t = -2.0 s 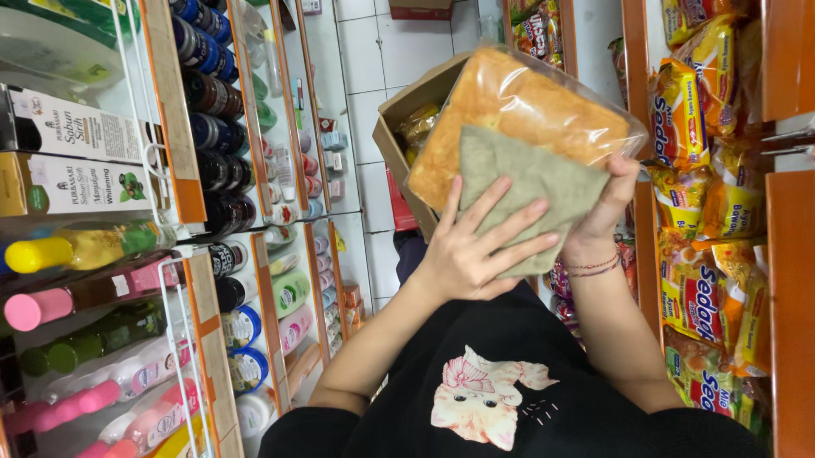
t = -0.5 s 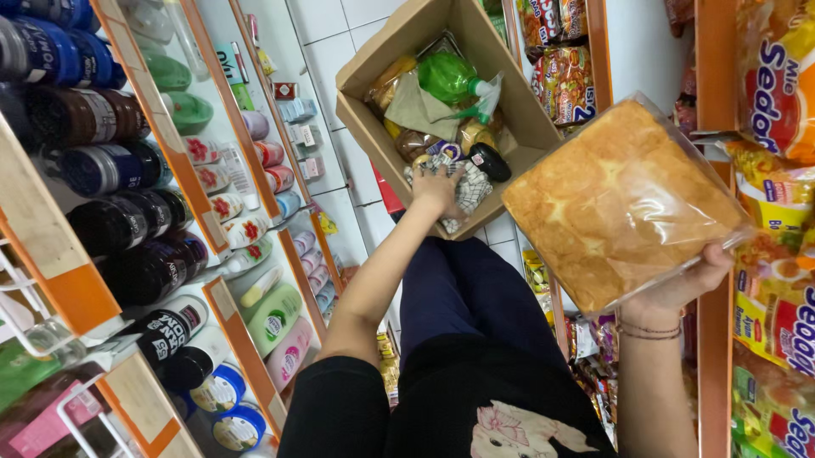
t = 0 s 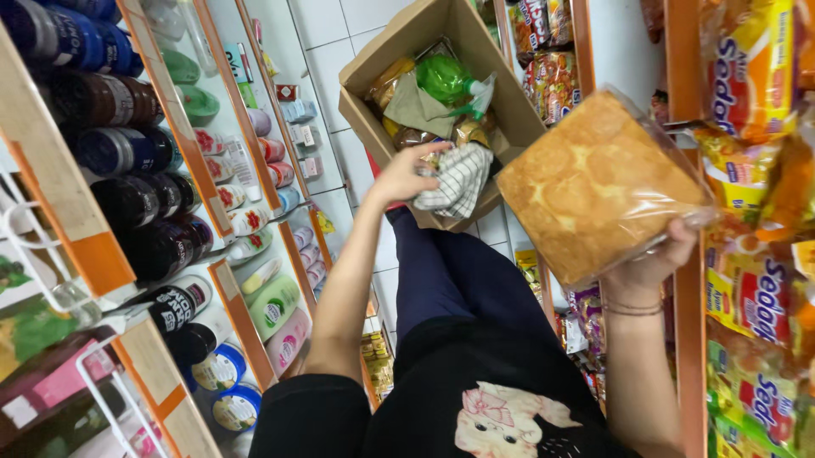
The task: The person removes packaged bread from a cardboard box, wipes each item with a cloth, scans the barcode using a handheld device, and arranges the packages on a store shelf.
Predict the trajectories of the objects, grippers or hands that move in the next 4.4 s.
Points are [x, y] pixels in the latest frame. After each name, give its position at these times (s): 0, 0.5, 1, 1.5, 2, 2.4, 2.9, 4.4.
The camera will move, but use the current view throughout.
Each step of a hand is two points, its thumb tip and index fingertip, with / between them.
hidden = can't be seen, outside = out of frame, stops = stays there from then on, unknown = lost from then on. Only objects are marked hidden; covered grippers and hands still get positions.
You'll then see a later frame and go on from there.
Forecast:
square pack of bread rolls: [599, 188] [562, 231] [536, 204] [549, 176] [483, 204] [531, 226] [558, 257] [549, 207]
black and white checkered cloth: [456, 178] [510, 164] [413, 159] [388, 229] [347, 218] [528, 313] [510, 184] [420, 125]
left hand: [433, 185]/[448, 145] [544, 270]/[523, 178] [469, 256]/[424, 200] [393, 288]/[376, 235] [480, 341]/[450, 264] [534, 377]/[567, 408] [542, 317]/[529, 272] [486, 175]/[494, 148]
right hand: [678, 222]/[661, 174] [613, 239]/[578, 185] [632, 241]/[589, 175] [692, 210]/[626, 135] [616, 196]/[557, 132] [692, 249]/[612, 159] [649, 208]/[569, 159] [654, 178]/[591, 148]

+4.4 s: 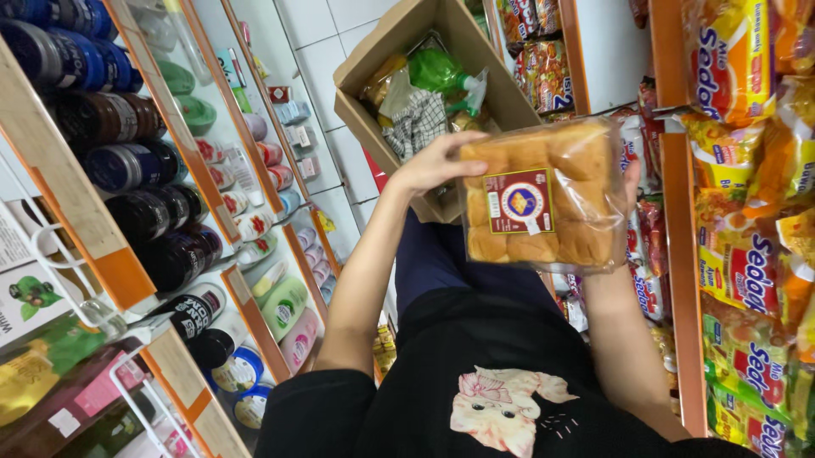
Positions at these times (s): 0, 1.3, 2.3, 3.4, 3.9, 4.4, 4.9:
square pack of bread rolls: [544, 195] [568, 148] [551, 127] [559, 146] [556, 174] [717, 293] outside
black handheld barcode scanner: hidden [475, 138] [505, 268] [412, 136] [536, 161] stops
left hand: [481, 167]/[487, 140] [469, 165]/[455, 145] [503, 290]/[482, 246] [429, 171]/[398, 134] [464, 162]/[470, 134] [630, 337]/[630, 216] outside
right hand: [644, 161]/[582, 135] [576, 166]/[617, 140] [584, 158]/[607, 114] [575, 167]/[615, 132] [590, 195]/[614, 151] [743, 373]/[775, 271] outside

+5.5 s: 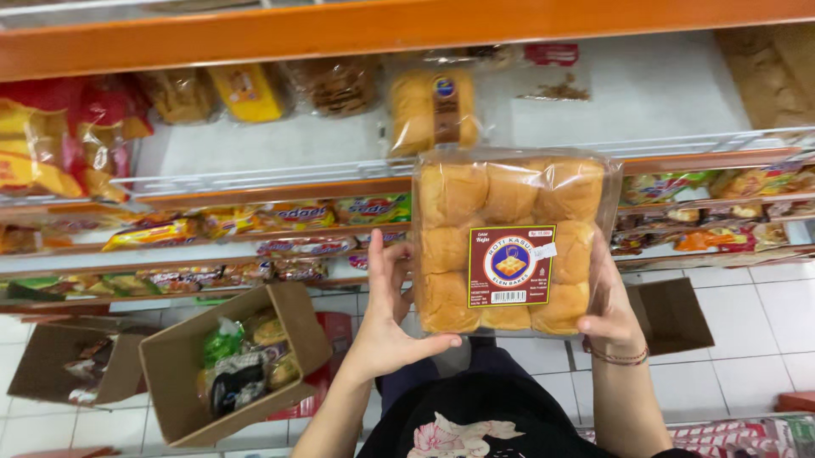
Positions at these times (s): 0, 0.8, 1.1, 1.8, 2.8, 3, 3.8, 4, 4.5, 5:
square pack of bread rolls: [512, 242] [695, 99] [681, 92] [709, 41] [684, 50] [683, 55] hidden hidden hidden hidden
oval bun in green-printed wrapper: [267, 331] [267, 331] [267, 331] [267, 331] [267, 331] [267, 331] [267, 331] [267, 331] [267, 331] [244, 342]
left hand: [457, 340]/[378, 229] [643, 191]/[623, 112] [638, 165]/[612, 96] [666, 85]/[641, 41] [634, 95]/[630, 78] [636, 99]/[633, 78] [479, 272]/[466, 259] [421, 339]/[410, 332] [326, 360]/[324, 357] [329, 323]/[337, 340]
right hand: [579, 321]/[576, 216] [800, 162]/[758, 129] [734, 157]/[746, 113] [757, 77]/[789, 53] [748, 88]/[763, 79] [748, 97]/[768, 91] [525, 240]/[531, 230] [449, 294]/[452, 288] [322, 326]/[321, 324] [316, 324]/[314, 322]

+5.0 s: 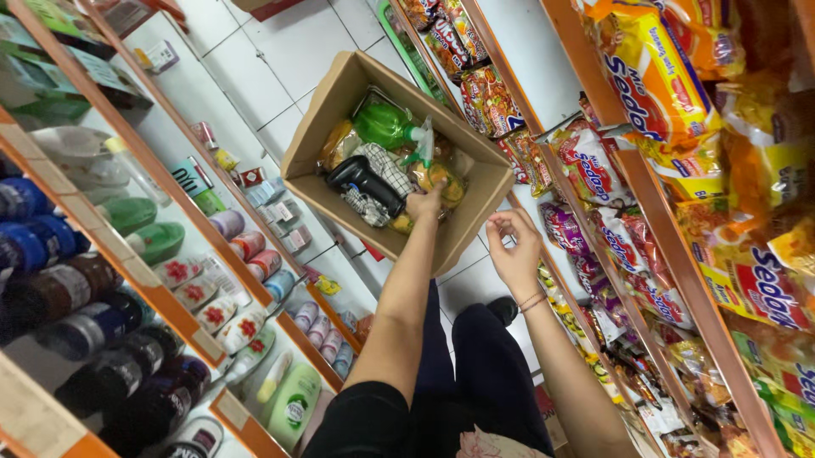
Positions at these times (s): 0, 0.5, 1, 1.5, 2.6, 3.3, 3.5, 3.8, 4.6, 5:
oval bun in green-printed wrapper: [437, 181] [442, 183] [510, 257] [757, 419] outside outside outside outside hidden hidden
left hand: [445, 177]/[428, 195] [439, 178]/[436, 189] [478, 276]/[481, 249] [663, 331]/[673, 309] outside outside outside unknown
right hand: [492, 222]/[493, 219] [491, 218]/[492, 211] [538, 261]/[536, 231] [699, 426]/[765, 360] outside outside outside outside unknown

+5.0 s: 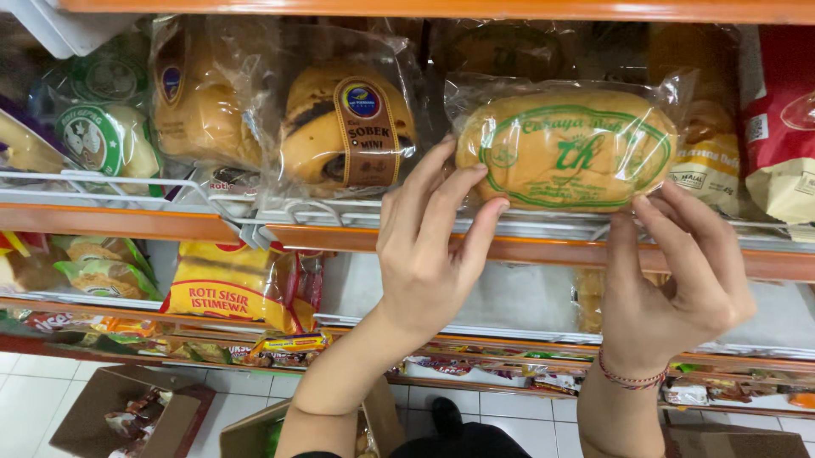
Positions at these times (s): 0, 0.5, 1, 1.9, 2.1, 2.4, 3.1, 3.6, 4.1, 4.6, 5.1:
black and white checkered cloth: outside outside outside outside outside outside outside outside [327, 457] outside outside
oval bun in green-printed wrapper: outside outside outside outside outside outside outside outside outside outside [354, 456]
left hand: [499, 201]/[473, 170] [477, 190]/[471, 166] [470, 193]/[466, 186] [468, 223]/[462, 208] [453, 258]/[446, 241] [390, 345]/[377, 326] outside outside [368, 457]/[368, 452] [354, 450]/[344, 456] [342, 454]/[338, 452]
right hand: [625, 216]/[636, 203] [634, 218]/[630, 197] [625, 229]/[621, 213] [613, 257]/[626, 240] [597, 283]/[612, 263] [487, 374]/[491, 345] outside [323, 453]/[317, 450] [379, 453]/[375, 447] outside/[379, 452] [376, 452]/[372, 435]

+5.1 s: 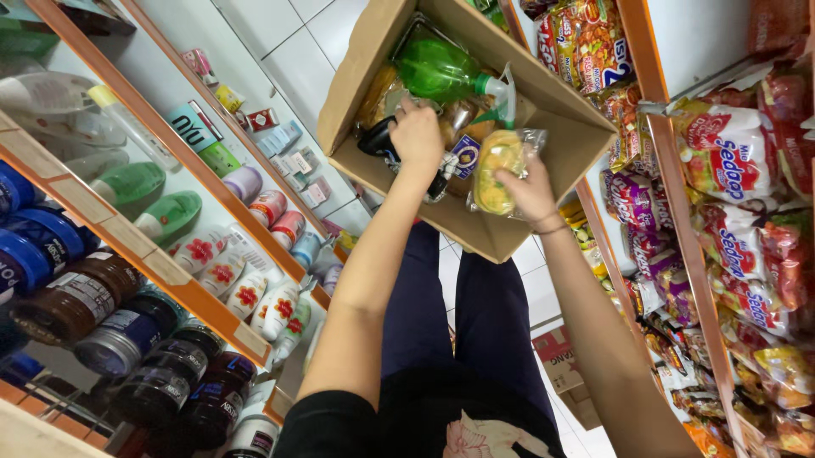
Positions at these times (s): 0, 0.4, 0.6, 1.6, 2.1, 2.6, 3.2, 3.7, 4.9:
plain green cloth: [402, 104] [402, 95] [430, 118] outside outside outside outside outside [447, 115]
black and white checkered cloth: [439, 172] [468, 156] [468, 156] [468, 156] [468, 156] [468, 156] [468, 156] [468, 156] [467, 170]
oval bun in green-printed wrapper: [500, 172] [562, 182] [619, 237] outside hidden hidden hidden hidden [803, 446]
left hand: [425, 117]/[420, 109] [423, 122]/[411, 119] [433, 141]/[421, 147] outside outside [702, 442]/[754, 407] outside outside [446, 177]/[475, 149]
right hand: [498, 172]/[502, 143] [571, 170]/[563, 139] [640, 187]/[600, 162] outside outside unknown

